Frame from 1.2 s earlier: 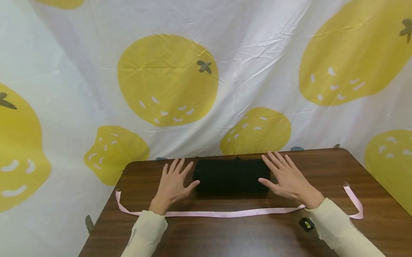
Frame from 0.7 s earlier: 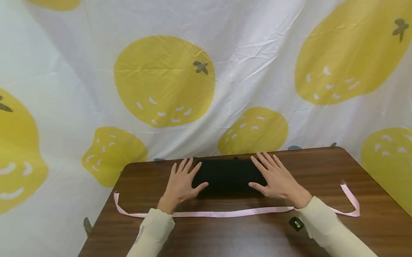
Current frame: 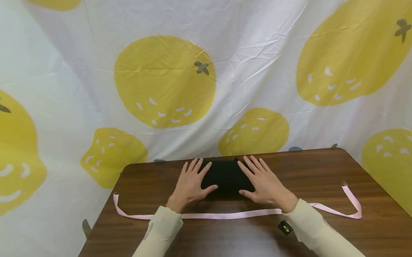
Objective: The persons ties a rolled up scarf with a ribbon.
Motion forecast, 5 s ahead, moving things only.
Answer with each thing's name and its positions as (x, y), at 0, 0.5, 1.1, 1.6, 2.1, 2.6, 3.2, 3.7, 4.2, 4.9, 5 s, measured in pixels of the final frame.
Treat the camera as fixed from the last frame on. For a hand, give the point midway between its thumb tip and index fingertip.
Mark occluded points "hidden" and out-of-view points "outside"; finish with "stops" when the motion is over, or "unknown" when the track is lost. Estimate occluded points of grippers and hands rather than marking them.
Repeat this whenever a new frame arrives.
right hand: (240, 174) (238, 178) (238, 179) (240, 179) (241, 177) (243, 174) (248, 171) (249, 170) (250, 169) (247, 174) (247, 175)

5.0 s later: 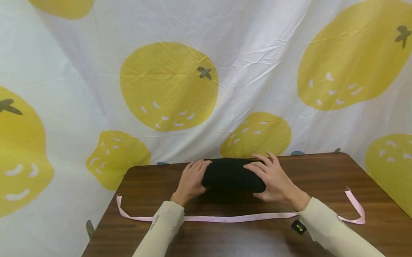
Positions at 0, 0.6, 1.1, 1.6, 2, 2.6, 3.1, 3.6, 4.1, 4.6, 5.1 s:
rolled black scarf: (233, 175) (236, 179) (239, 181) (241, 185) (239, 192) (237, 201) (237, 208) (238, 208) stops
left hand: (213, 172) (217, 170) (225, 168) (230, 167) (232, 173) (230, 180) (230, 184) (230, 185) (228, 188) stops
right hand: (248, 178) (249, 186) (247, 192) (245, 196) (239, 213) (233, 226) (229, 231) (230, 226) (225, 236) (224, 241) (223, 240)

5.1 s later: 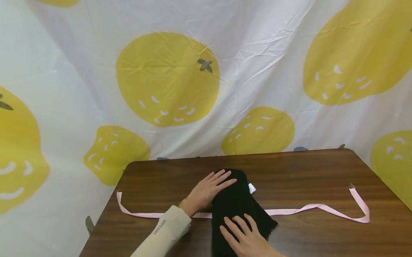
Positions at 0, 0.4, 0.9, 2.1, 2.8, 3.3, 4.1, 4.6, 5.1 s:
pink ribbon: (272, 212) (272, 212) (272, 212) (272, 212) (205, 215) stops
left hand: (228, 184) (228, 185) (222, 184) (205, 194) (202, 206) (201, 210) stops
right hand: (223, 239) (225, 240) (230, 225) (265, 195) (267, 207) (269, 210) (270, 206) (273, 209) (275, 211)

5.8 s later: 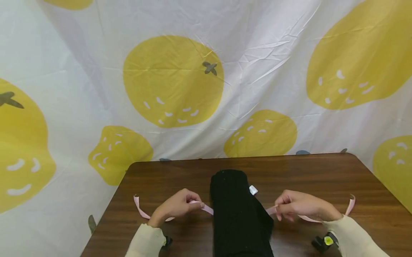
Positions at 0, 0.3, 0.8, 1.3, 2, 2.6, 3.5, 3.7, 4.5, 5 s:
pink ribbon: (208, 209) (209, 206) (210, 198) (214, 197) (219, 202) (222, 202) (227, 200) (232, 190) stops
left hand: (205, 202) (208, 199) (212, 195) (216, 191) (223, 191) (228, 188) (234, 187) (234, 188) (233, 187) (231, 184)
right hand: (277, 209) (273, 205) (266, 201) (262, 198) (249, 193) (238, 188) (228, 189) (228, 191) (229, 192) (232, 190)

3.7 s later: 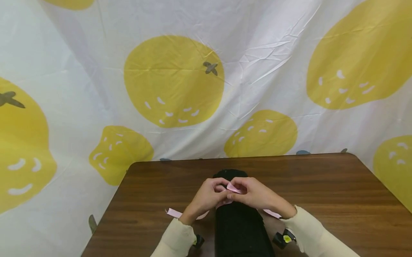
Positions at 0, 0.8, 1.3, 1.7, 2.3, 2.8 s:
left hand: (235, 187) (234, 186) (232, 183) (229, 180) (229, 176) (227, 177)
right hand: (229, 191) (230, 191) (232, 190) (233, 188) (233, 185) (234, 183)

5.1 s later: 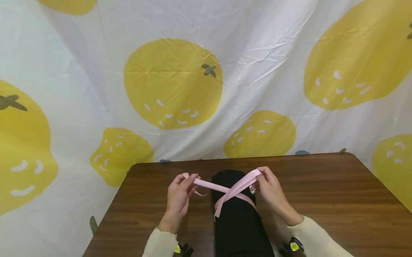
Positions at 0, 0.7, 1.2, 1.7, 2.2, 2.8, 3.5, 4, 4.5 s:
left hand: (195, 173) (187, 174) (182, 176) (176, 177) (170, 179) (162, 183) (158, 186) (161, 192) (163, 194)
right hand: (254, 170) (266, 168) (273, 167) (282, 170) (291, 171) (300, 175) (306, 177) (304, 182) (303, 186)

